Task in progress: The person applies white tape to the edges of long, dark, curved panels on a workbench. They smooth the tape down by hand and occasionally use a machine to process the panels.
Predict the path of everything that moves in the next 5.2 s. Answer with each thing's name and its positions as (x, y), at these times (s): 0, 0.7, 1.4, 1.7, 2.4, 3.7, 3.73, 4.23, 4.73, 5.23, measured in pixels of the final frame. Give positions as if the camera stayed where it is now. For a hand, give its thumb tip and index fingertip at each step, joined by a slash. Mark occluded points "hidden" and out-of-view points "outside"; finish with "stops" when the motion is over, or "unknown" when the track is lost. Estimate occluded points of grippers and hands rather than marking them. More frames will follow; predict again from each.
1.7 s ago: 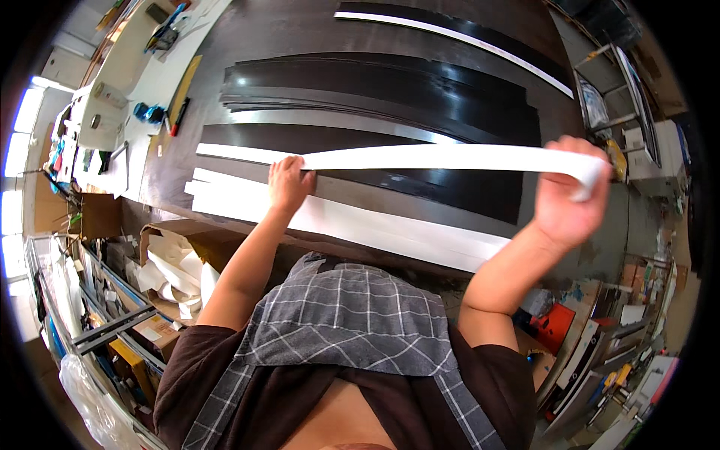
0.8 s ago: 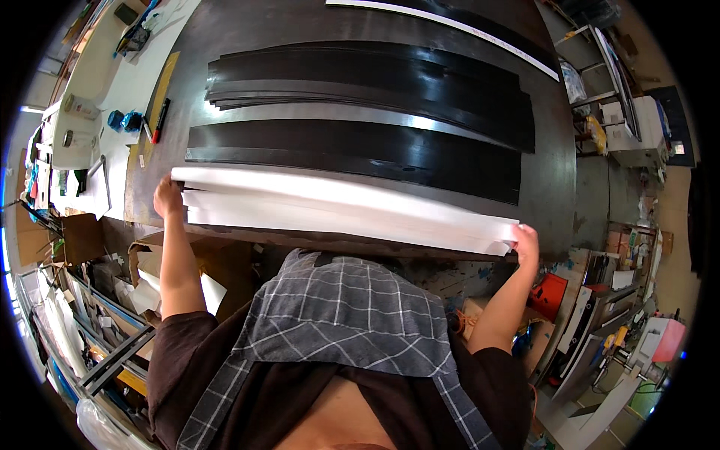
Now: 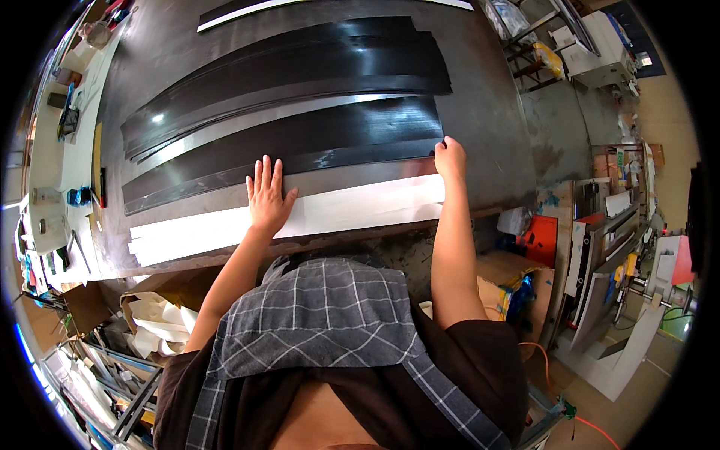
long white backing strip: hidden hidden (307, 162) (307, 162) (307, 162) (307, 162) (305, 162) (292, 163) (220, 156) (213, 162)
long glossy black panel: (287, 144) (290, 141) (289, 74) (283, 74) stops
left hand: (293, 190)/(277, 161) (331, 195)/(321, 163) (329, 110)/(316, 83) (376, 164)/(380, 149) (377, 163)/(381, 148) (378, 162)/(381, 147) (378, 162)/(381, 147) (313, 184)/(305, 169) (169, 201)/(162, 198) (127, 209)/(126, 204)
right hand: (440, 143)/(444, 140) (441, 144)/(441, 137) (441, 104)/(446, 101) (436, 150)/(436, 145) (434, 145)/(437, 142) (420, 159)/(427, 152) (420, 158)/(426, 152) (318, 153)/(319, 150) (556, 81)/(544, 79) (515, 122)/(510, 127)

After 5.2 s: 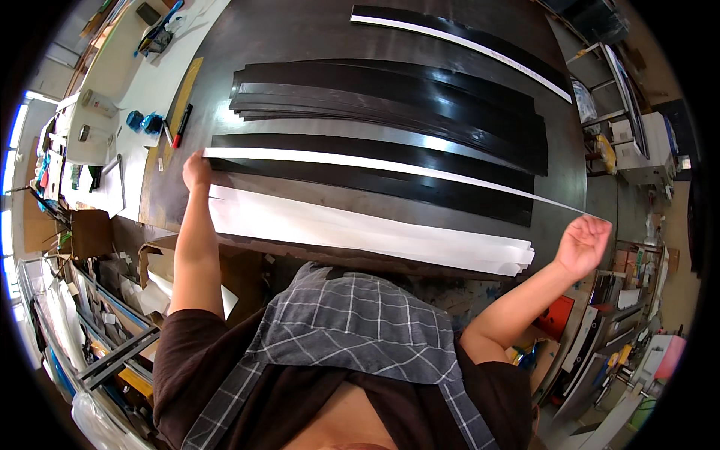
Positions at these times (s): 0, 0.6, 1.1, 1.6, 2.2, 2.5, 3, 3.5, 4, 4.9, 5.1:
long white backing strip: (382, 164) (405, 235) (405, 235) (405, 235) (405, 235) (405, 235) hidden hidden hidden hidden hidden
long glossy black panel: (371, 172) (371, 172) (371, 172) (381, 171) (394, 129) (387, 108) (397, 95) stops
left hand: (202, 159)/(202, 153) (263, 195)/(260, 170) (405, 218)/(400, 183) (411, 219)/(406, 184) (423, 175)/(414, 142) (424, 138)/(413, 109) (478, 214)/(486, 200) stops
right hand: (605, 228)/(602, 230) (520, 229)/(527, 229) (525, 216)/(529, 212) (538, 215)/(538, 214) (549, 190)/(547, 192) (534, 158)/(530, 165) (524, 218)/(527, 214) (522, 217)/(525, 216) stops

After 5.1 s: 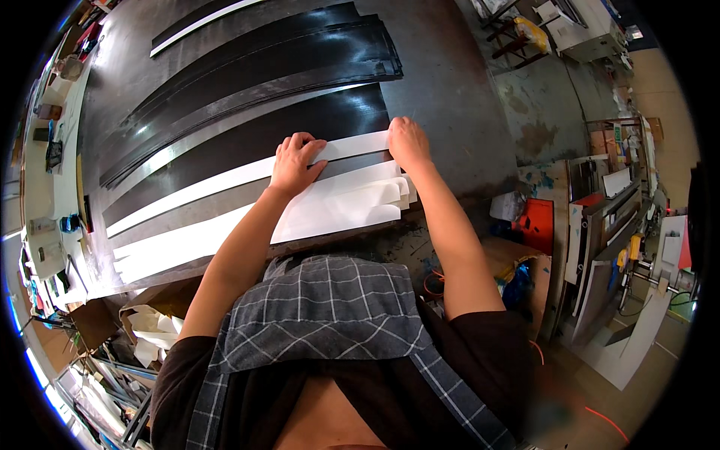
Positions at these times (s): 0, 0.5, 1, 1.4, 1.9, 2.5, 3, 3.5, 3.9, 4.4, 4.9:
long white backing strip: (253, 172) (249, 173) (231, 152) (202, 164) (229, 201) (259, 220) (259, 220) (259, 220) (259, 220) (259, 220) hidden
long glossy black panel: (253, 141) (253, 141) (253, 141) (253, 141) (253, 141) (253, 141) (253, 141) (243, 158) (231, 136) (248, 80) (256, 69)
left hand: (322, 163)/(323, 145) (321, 168)/(324, 153) (196, 201)/(187, 195) (130, 226)/(127, 218) (110, 249)/(105, 241) (204, 211)/(191, 187) unknown
right hand: (394, 131)/(395, 130) (354, 152)/(363, 151) (198, 104)/(187, 92) outside/(400, 32) (411, 157)/(408, 165) (402, 131)/(407, 132) (396, 139)/(407, 130) (404, 130)/(413, 126) (415, 104)/(415, 97) (400, 91)/(402, 87) (400, 142)/(399, 136)

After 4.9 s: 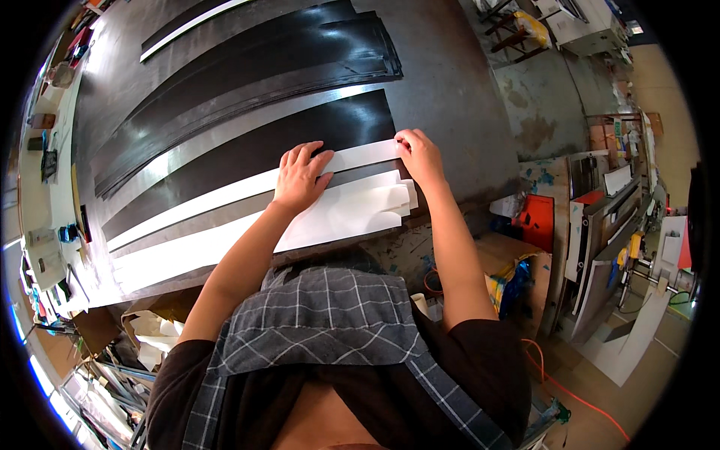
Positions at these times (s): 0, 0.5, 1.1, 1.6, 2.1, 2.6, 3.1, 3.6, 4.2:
long white backing strip: (253, 186) (253, 186) (253, 186) (253, 186) (253, 186) (253, 180) (230, 188) (207, 172) (201, 184)
right hand: (401, 146)/(399, 140) (399, 145)/(401, 141) (395, 143)/(399, 140) (395, 146)/(402, 145) (397, 143)/(402, 142) (378, 167)/(382, 163) (270, 162)/(281, 166) (496, 90)/(439, 73) (439, 130)/(435, 135)

